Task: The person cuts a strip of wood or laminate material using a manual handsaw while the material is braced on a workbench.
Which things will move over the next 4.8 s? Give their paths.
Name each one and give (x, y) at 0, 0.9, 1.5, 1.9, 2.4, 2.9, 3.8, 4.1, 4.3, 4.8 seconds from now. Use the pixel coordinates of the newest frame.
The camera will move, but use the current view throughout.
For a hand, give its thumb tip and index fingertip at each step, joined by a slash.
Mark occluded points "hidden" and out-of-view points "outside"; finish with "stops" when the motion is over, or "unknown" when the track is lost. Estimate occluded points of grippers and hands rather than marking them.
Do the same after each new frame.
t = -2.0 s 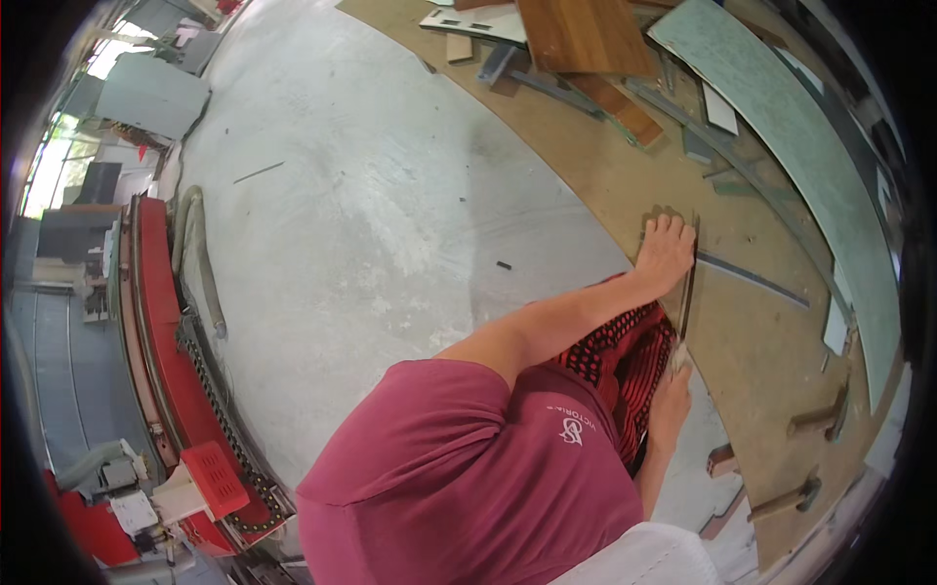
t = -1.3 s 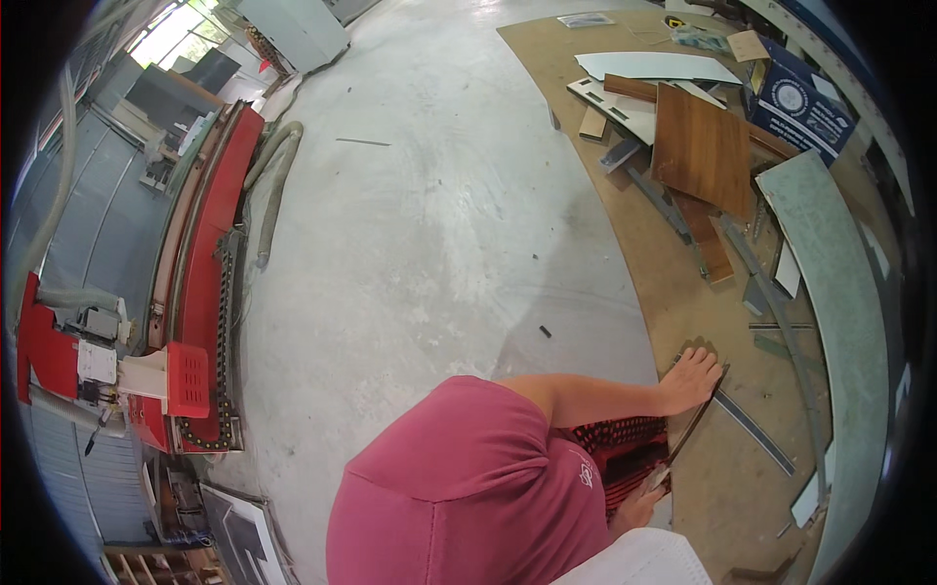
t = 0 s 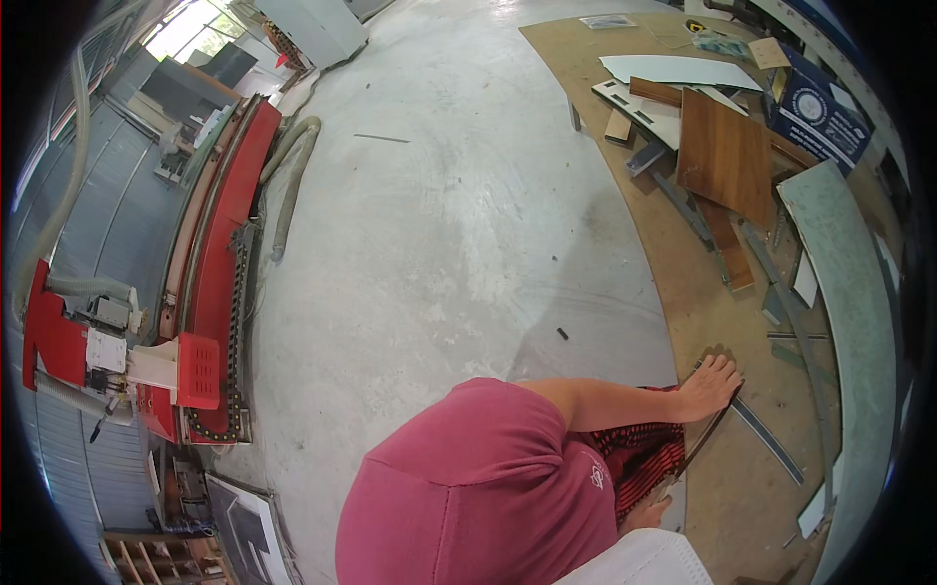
hand saw blade with cloth-wrapped handle: (697, 450) (697, 442) (688, 433) (680, 449) (702, 424) (711, 417) (698, 432) (685, 446) (709, 419) (679, 452)
right hand: (657, 489)/(667, 492) (660, 482)/(671, 483) (651, 469)/(663, 473) (640, 492)/(650, 495) (666, 468)/(677, 472) (673, 461)/(682, 466) (657, 476)/(669, 480) (639, 491)/(651, 496) (671, 463)/(682, 467) (634, 498)/(644, 502)

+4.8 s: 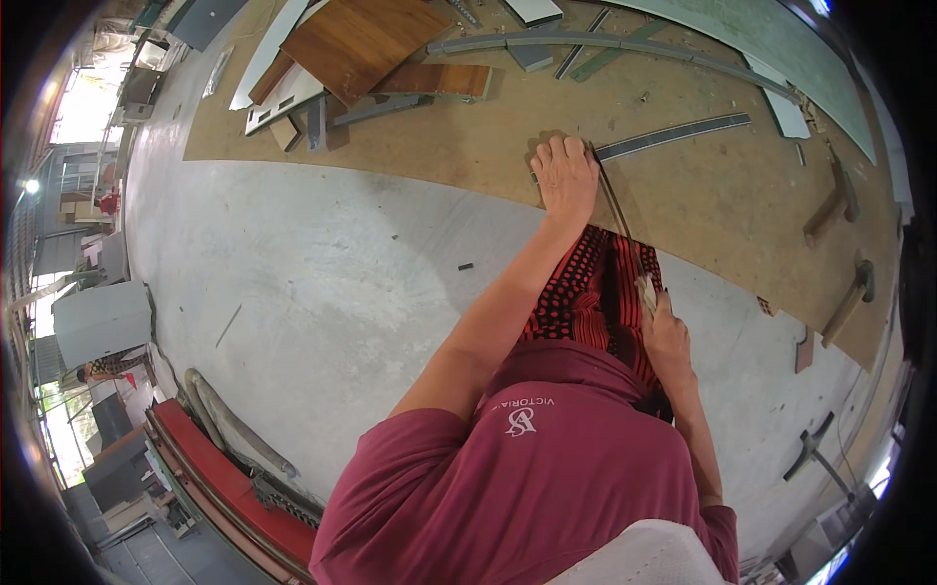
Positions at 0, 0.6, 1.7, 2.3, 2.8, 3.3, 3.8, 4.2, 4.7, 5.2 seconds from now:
hand saw blade with cloth-wrapped handle: (628, 237) (634, 246) (606, 184) (610, 206) (627, 247) (620, 220) (609, 184) (636, 251) (653, 234) (596, 226)
left hand: (585, 155)/(578, 152) (586, 154)/(579, 150) (587, 157)/(580, 152) (584, 153)/(577, 148) (584, 153)/(575, 149) (585, 154)/(576, 150) (586, 154)/(579, 149) (585, 153)/(578, 147) (555, 143)/(551, 135) (552, 163)/(548, 156)
right hand: (646, 309)/(658, 300) (648, 321)/(660, 314) (627, 249)/(641, 243) (628, 272)/(641, 262) (644, 315)/(656, 311) (637, 286)/(651, 277) (629, 252)/(642, 243) (650, 320)/(664, 316) (657, 309)/(667, 301) (619, 293)/(631, 287)

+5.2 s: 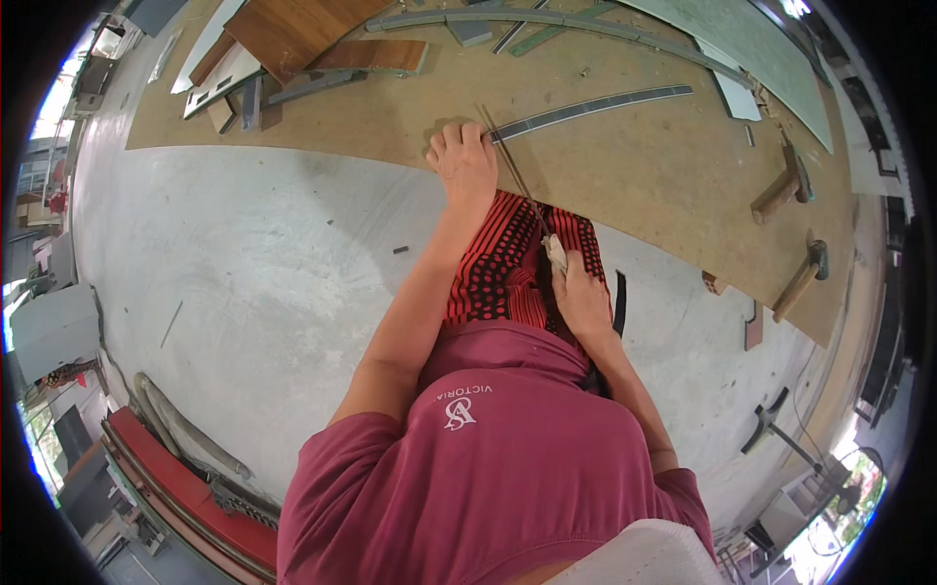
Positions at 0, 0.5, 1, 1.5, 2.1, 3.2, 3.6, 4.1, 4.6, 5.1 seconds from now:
hand saw blade with cloth-wrapped handle: (530, 200) (536, 204) (533, 193) (525, 176) (526, 169) (540, 191) (551, 211) (530, 177) (522, 163) (543, 208)
right hand: (555, 268)/(568, 262) (560, 268)/(573, 263) (559, 259)/(573, 253) (550, 240)/(563, 230) (550, 233)/(563, 224) (561, 258)/(575, 245) (569, 274)/(583, 266) (551, 241)/(565, 225) (546, 231)/(561, 221) (566, 273)/(579, 264)

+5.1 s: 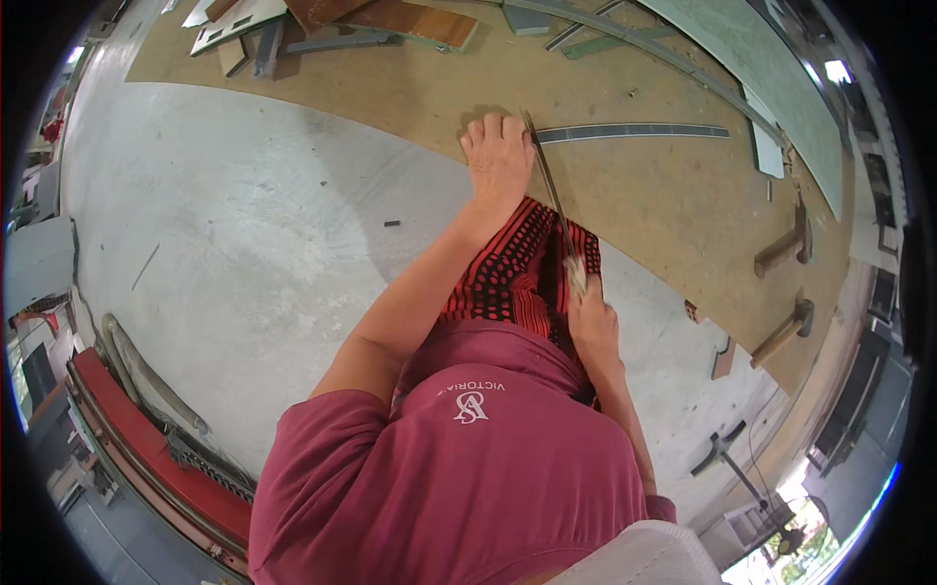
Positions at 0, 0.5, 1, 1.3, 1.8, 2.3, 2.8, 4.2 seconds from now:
hand saw blade with cloth-wrapped handle: (561, 218) (558, 225) (549, 184) (553, 219) (555, 228) (551, 186) (552, 185) (545, 166)
right hand: (571, 287)/(584, 281) (567, 296)/(581, 290) (557, 255)/(572, 251) (563, 289)/(577, 286) (562, 293)/(575, 290) (560, 249)/(575, 243) (559, 247)/(574, 238) (557, 238)/(572, 225)

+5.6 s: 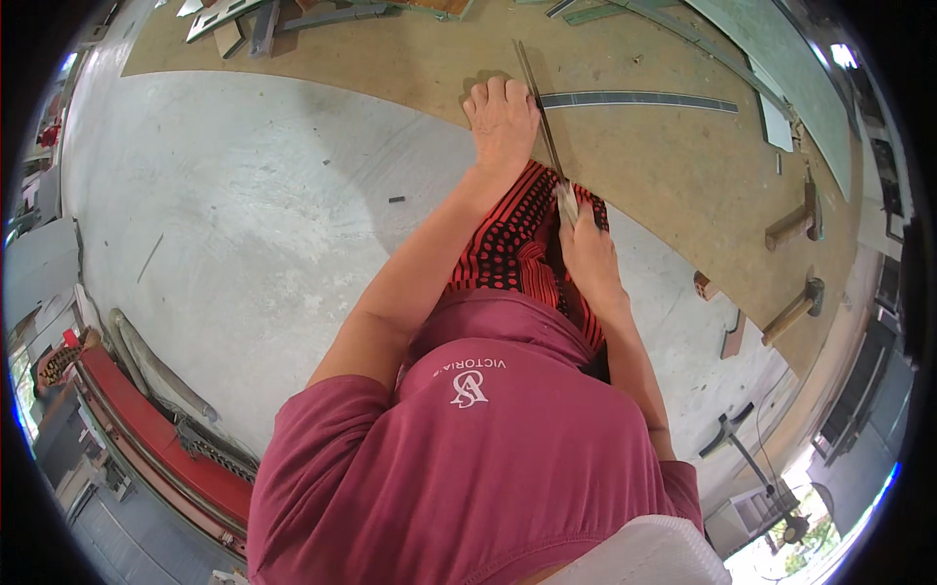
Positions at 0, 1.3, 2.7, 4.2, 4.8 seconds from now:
hand saw blade with cloth-wrapped handle: (552, 146) (551, 143) (562, 165) (572, 201) (566, 192)
right hand: (565, 223)/(579, 216) (564, 211)/(579, 199) (574, 238)/(590, 227) (579, 271)/(593, 267) (576, 258)/(588, 257)

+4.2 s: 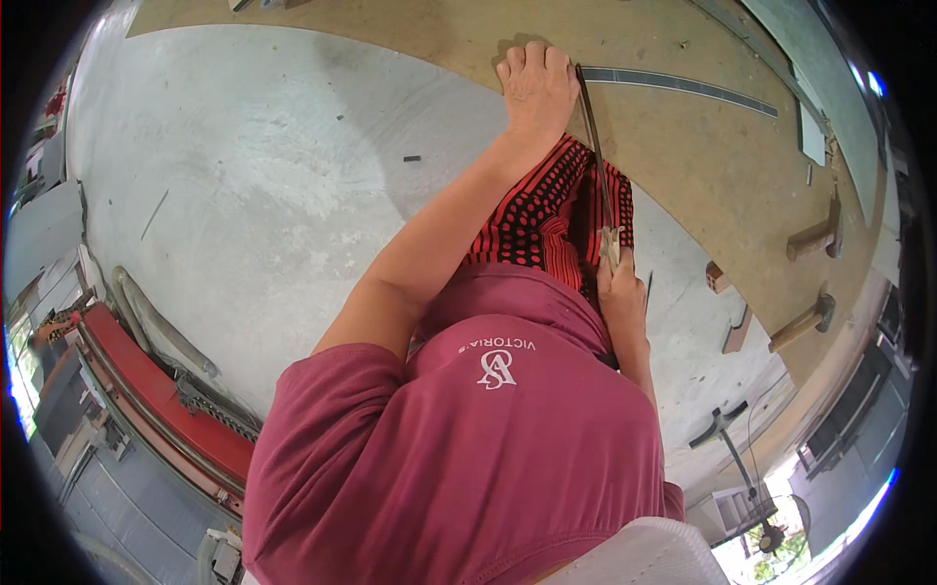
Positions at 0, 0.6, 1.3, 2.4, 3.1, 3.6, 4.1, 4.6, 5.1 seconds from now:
hand saw blade with cloth-wrapped handle: (602, 181) (597, 172) (600, 182) (588, 138) (595, 154) (589, 120) (588, 138) (597, 175) (592, 152)
right hand: (602, 254)/(615, 251) (600, 240)/(612, 240) (600, 253)/(612, 254) (596, 209)/(609, 206) (601, 228)/(614, 227) (596, 192)/(610, 188) (595, 212)/(610, 207) (601, 245)/(614, 241) (599, 226)/(612, 221)

